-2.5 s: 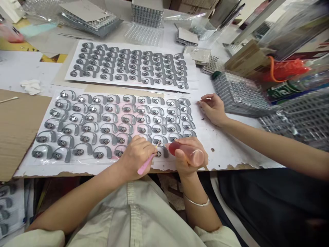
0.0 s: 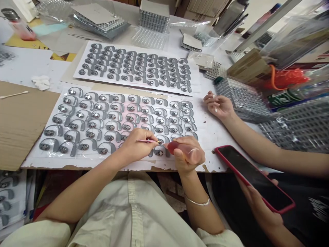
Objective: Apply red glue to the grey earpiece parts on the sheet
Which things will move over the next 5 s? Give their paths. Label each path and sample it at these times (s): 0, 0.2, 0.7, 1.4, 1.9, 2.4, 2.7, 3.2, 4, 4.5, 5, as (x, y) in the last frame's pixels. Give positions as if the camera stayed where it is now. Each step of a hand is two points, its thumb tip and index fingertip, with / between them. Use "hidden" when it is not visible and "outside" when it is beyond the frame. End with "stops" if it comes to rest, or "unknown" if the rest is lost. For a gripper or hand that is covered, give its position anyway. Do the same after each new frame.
red glue squeeze bottle: (182, 151) (182, 150) (213, 146) (197, 119) (182, 123) (179, 125) (180, 123) (180, 123) (184, 123) stops
pink applicator stick: (147, 141) (147, 141) (145, 145) (154, 149) stops
right hand: (173, 148)/(177, 143) (173, 148)/(177, 142) (222, 143)/(209, 136) (194, 113)/(191, 113) (173, 119)/(176, 121) (195, 102)/(194, 108) (169, 120)/(173, 122) (171, 120)/(175, 122) (174, 119)/(178, 121) (172, 120)/(176, 122) (171, 122)/(176, 125)

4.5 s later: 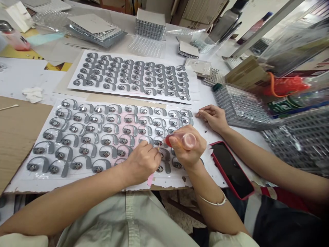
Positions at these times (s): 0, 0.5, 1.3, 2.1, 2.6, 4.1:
red glue squeeze bottle: (181, 141) (182, 142) (197, 146) (188, 160) (187, 158) (183, 161)
pink applicator stick: (153, 168) (152, 168) (148, 161) (148, 159) (148, 159) (142, 155)
left hand: (158, 155)/(155, 160) (157, 153)/(154, 160) (153, 152)/(156, 155) (155, 152)/(156, 156) (153, 152)/(156, 155) (153, 144)/(156, 144)
right hand: (170, 136)/(175, 139) (170, 137)/(175, 141) (182, 142)/(189, 140) (181, 157)/(191, 155) (179, 155)/(189, 154) (174, 158)/(184, 156)

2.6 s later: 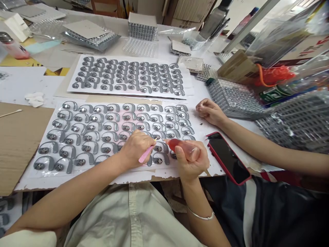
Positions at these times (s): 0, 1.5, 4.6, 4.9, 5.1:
red glue squeeze bottle: (184, 148) (180, 151) (212, 98) (173, 95) (163, 106)
pink applicator stick: (147, 152) (141, 147) outside (114, 139) (117, 144)
left hand: (152, 145)/(155, 148) (151, 136)/(153, 136) (46, 118)/(43, 111) (121, 131)/(125, 134) (127, 133)/(129, 134)
right hand: (176, 146)/(185, 144) (172, 149)/(181, 146) (225, 85)/(205, 97) (182, 81)/(168, 95) (161, 99)/(159, 104)

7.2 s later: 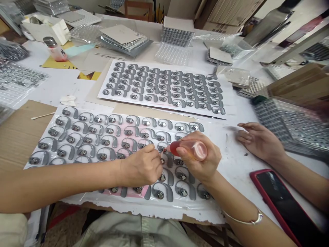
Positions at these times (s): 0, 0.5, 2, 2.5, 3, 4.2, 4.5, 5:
red glue squeeze bottle: (188, 150) (189, 149) (202, 154) (197, 153) (197, 155) (196, 158) stops
pink applicator stick: (151, 177) (151, 177) (149, 167) (148, 169) (148, 168) (147, 163) (147, 161) (147, 158)
left hand: (161, 162)/(153, 168) (161, 162)/(153, 168) (158, 159)/(159, 161) (158, 158)/(160, 161) (157, 159)/(157, 161) (156, 157)/(158, 160) stops
right hand: (176, 147)/(184, 142) (177, 147)/(185, 143) (189, 149)/(197, 148) (185, 149)/(193, 146) (183, 151)/(191, 149) (182, 154)/(191, 152) stops

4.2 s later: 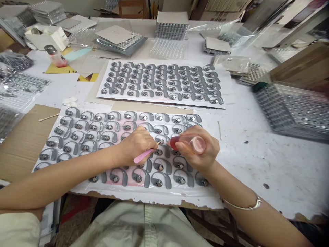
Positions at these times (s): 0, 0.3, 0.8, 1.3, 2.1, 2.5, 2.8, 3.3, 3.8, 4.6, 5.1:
red glue squeeze bottle: (188, 144) (187, 144) (186, 145) (185, 146) (185, 148) (183, 147) (183, 147) (218, 133) (290, 123) (185, 120) (176, 124)
pink applicator stick: (145, 154) (145, 153) (144, 149) (144, 145) (145, 144) (144, 143) (144, 143) (144, 143) (139, 138) (147, 153) (149, 153)
left hand: (152, 147)/(155, 151) (152, 147)/(155, 150) (153, 146)/(156, 150) (154, 146)/(155, 149) (154, 146)/(155, 147) (154, 145)/(156, 146) (154, 145)/(156, 146) (155, 145)/(154, 148) (154, 140)/(155, 140) (156, 139)/(151, 145) (155, 140)/(150, 147)
right hand: (175, 142)/(183, 139) (176, 142)/(182, 140) (175, 143)/(181, 141) (175, 145)/(180, 139) (174, 147)/(181, 140) (173, 146)/(179, 140) (172, 147)/(178, 138) (219, 127)/(208, 129) outside/(272, 129) (175, 117)/(182, 116) (166, 123)/(172, 121)

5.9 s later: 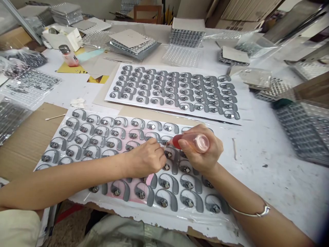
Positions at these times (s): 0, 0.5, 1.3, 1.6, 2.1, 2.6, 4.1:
red glue squeeze bottle: (191, 142) (191, 143) (197, 147) (198, 146) (194, 146) (194, 147) (201, 148)
pink applicator stick: (155, 168) (155, 168) (155, 167) (154, 167) (154, 167) (153, 167) (152, 154)
left hand: (163, 154)/(157, 161) (162, 154)/(157, 160) (162, 153)/(157, 160) (163, 153)/(156, 160) (162, 153)/(156, 159) (162, 153)/(156, 159) (159, 151)/(161, 154)
right hand: (179, 140)/(188, 136) (179, 140)/(188, 136) (184, 143)/(192, 139) (186, 142)/(195, 140) (182, 143)/(191, 138) (182, 144)/(190, 139) (191, 144)/(198, 142)

